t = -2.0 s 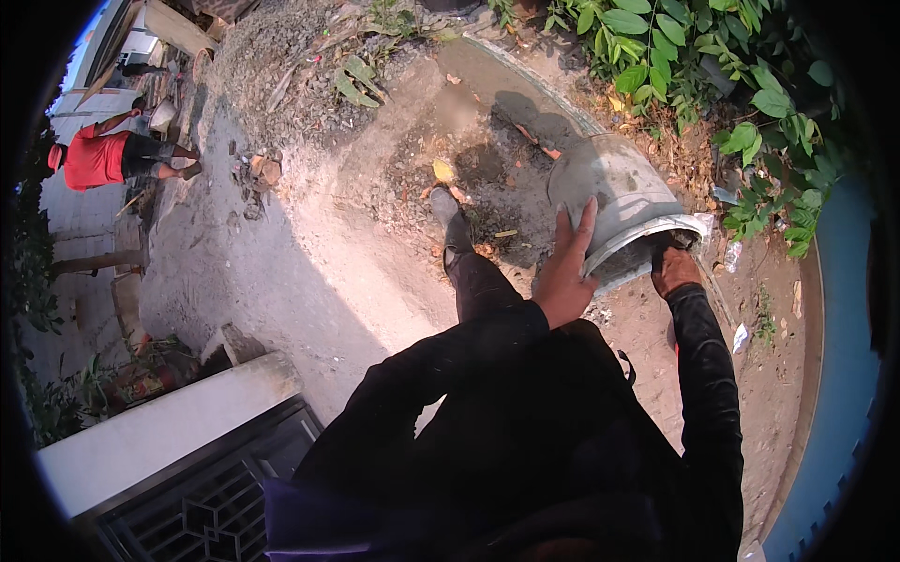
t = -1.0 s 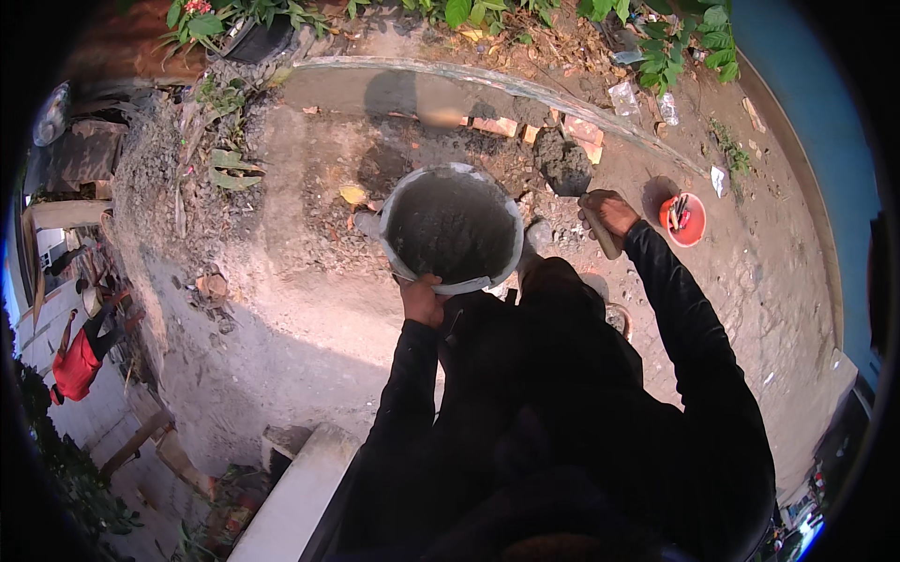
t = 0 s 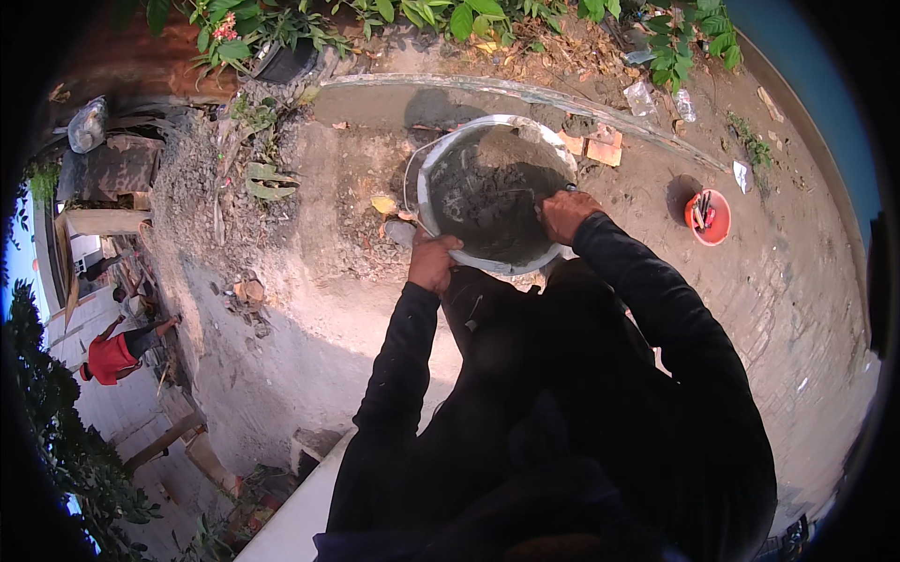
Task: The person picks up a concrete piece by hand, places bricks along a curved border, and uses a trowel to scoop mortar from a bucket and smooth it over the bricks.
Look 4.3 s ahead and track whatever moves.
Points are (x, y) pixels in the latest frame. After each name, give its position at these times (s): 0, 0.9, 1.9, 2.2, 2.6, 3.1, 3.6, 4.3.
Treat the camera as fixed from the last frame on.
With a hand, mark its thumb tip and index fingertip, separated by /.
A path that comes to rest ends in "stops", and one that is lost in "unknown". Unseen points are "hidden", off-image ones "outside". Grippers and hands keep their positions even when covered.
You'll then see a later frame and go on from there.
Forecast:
grey-white mortar bucket: (496, 194) (488, 173) (485, 159) (486, 158) (512, 185) (478, 217) (457, 223) (471, 217)
wooden-handled trowel: (532, 205) (512, 169) (525, 155) (548, 158) (495, 204) (553, 227) (566, 161) (599, 157)
left hand: (458, 242)/(446, 210) (455, 223)/(425, 189) (459, 224)/(422, 173) (451, 247)/(400, 175) (461, 240)/(441, 194) (452, 245)/(431, 223) (431, 236)/(417, 213) (457, 219)/(436, 204)
right hand: (541, 211)/(544, 205) (528, 199)/(529, 194) (549, 169)/(546, 157) (551, 159)/(558, 154) (517, 220)/(515, 219) (559, 239)/(554, 248) (575, 166)/(567, 169) (595, 161)/(584, 161)

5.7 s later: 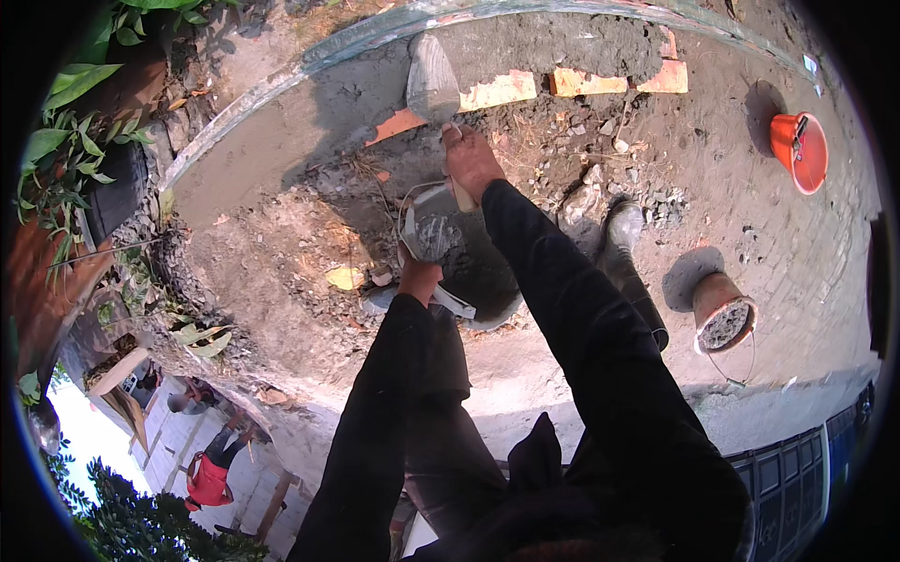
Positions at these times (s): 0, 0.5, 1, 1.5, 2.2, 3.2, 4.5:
grey-white mortar bucket: (458, 260) (453, 261) (449, 265) (445, 274) outside (397, 508) (250, 453)
wooden-handled trowel: (437, 101) (595, 72) (337, 131) (617, 156) (559, 375) (664, 193) (765, 411)
left hand: (435, 271)/(422, 252) (434, 274)/(420, 254) (438, 273)/(442, 278) (438, 285)/(409, 256) (462, 464)/(408, 421) (428, 436)/(422, 424) (305, 423)/(311, 425)
right hand: (448, 128)/(452, 134) (604, 99)/(608, 113) (370, 137)/(394, 126) (644, 197)/(650, 192) (575, 402)/(575, 379) (714, 283)/(722, 237) (754, 445)/(750, 435)

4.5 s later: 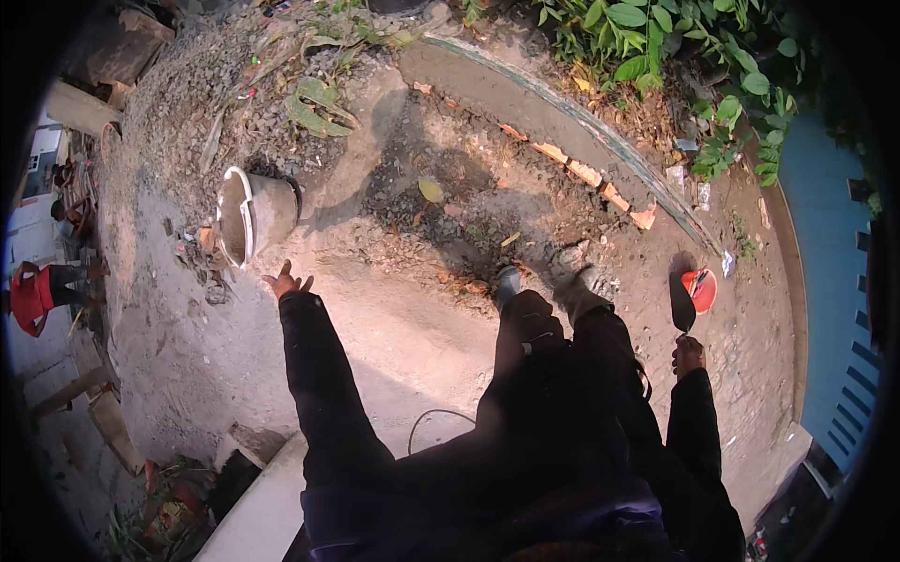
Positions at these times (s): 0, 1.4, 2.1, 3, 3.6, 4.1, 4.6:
grey-white mortar bucket: (256, 215) hidden hidden (331, 220) stops
wooden-handled trowel: (683, 315) (624, 425) (624, 385) (665, 300) (662, 319) (622, 290) (634, 292)
orange mortar bucket with wire handle: (613, 372) (613, 372) (612, 366) (655, 304) (659, 288) stops
left hand: (288, 262)/(270, 278) (561, 326)/(552, 305) (603, 352)/(610, 315) (623, 359)/(616, 322) (612, 347)/(606, 314) (606, 317)/(602, 285) (606, 317)/(599, 286)
right hand: (682, 337)/(676, 343) (621, 417)/(612, 420) (617, 372)/(612, 381) (651, 319)/(655, 317) (659, 338)/(656, 343) (625, 290)/(617, 289) (636, 297)/(628, 292)

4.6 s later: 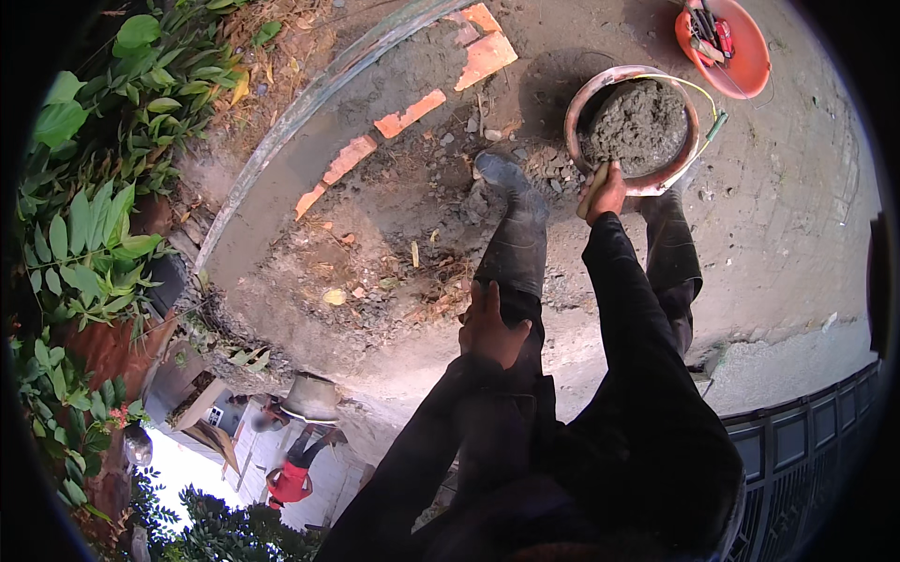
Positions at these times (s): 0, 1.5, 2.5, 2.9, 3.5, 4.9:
wooden-handled trowel: (607, 157) (548, 31) (638, 152) (612, 147) (605, 164) (480, 119)
left hand: (526, 324)/(490, 283) (504, 316)/(469, 277) (521, 317)/(490, 277) (521, 316)/(488, 275) (525, 315)/(491, 275) (517, 312)/(485, 275)
right hand: (617, 162)/(596, 168) (549, 39)/(535, 50) (638, 181)/(644, 172) (614, 140)/(610, 155) (608, 169)/(595, 176) (481, 156)/(488, 166)

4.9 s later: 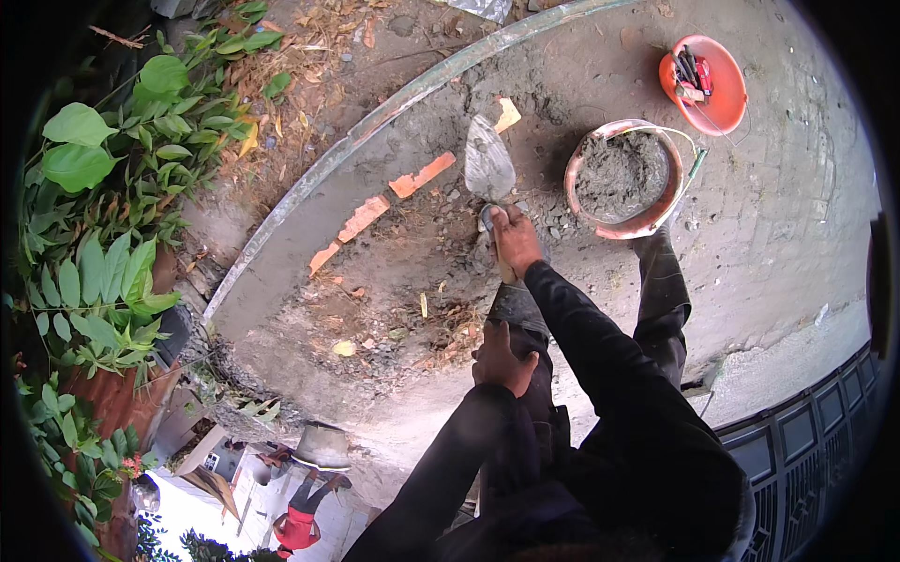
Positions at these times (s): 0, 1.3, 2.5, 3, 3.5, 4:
wooden-handled trowel: (489, 176) (617, 226) (391, 186) (490, 112) (540, 119) (642, 161)
left hand: (533, 354)/(500, 323) (549, 359)/(516, 329) (539, 360)/(510, 333) (551, 362)/(519, 336) (559, 349)/(529, 324) (567, 359)/(533, 338)
right hand: (493, 212)/(498, 220) (621, 235)/(614, 246) (397, 209)/(402, 219) (510, 127)/(526, 118) (575, 156)/(572, 141) (654, 185)/(656, 173)

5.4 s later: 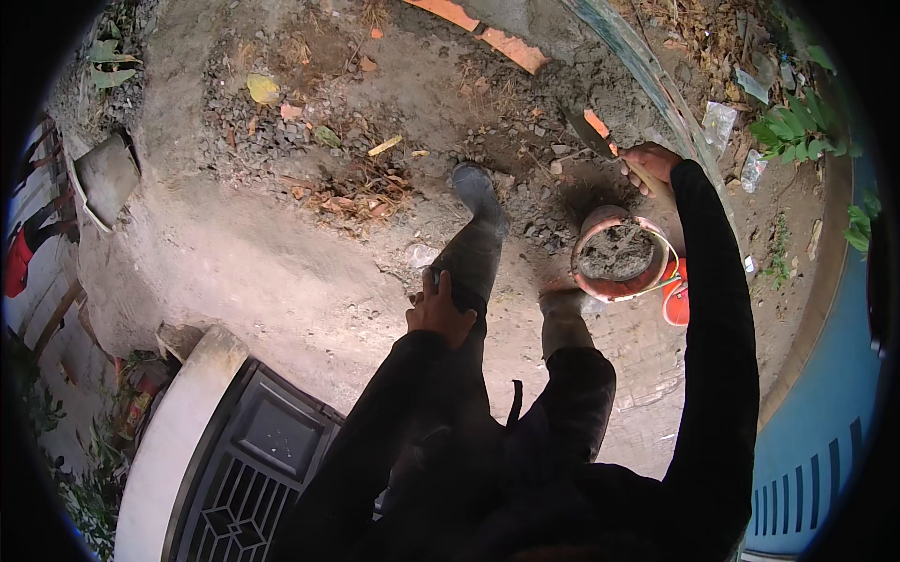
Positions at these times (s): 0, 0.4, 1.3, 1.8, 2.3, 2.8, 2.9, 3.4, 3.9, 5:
wooden-handled trowel: (602, 143) (532, 99) (603, 267) (600, 255) (587, 99) (492, 30) (467, 17) (611, 129) (632, 245) (636, 215)
left hand: (469, 314)/(440, 270) (461, 313)/(432, 270) (460, 335)/(447, 290) (463, 336)/(449, 291) (463, 328)/(447, 283) (454, 320)/(434, 276) (460, 322)/(441, 277) (463, 322)/(442, 279) (477, 345)/(457, 304) (466, 326)/(446, 280)
right hand: (623, 161)/(627, 179) (519, 139)/(534, 141) (607, 275)/(609, 280) (600, 279)/(598, 277) (592, 134)/(605, 130) (478, 48)/(464, 59) (450, 40)/(452, 50) (609, 166)/(609, 175) (628, 258)/(629, 261) (652, 236)/(637, 240)

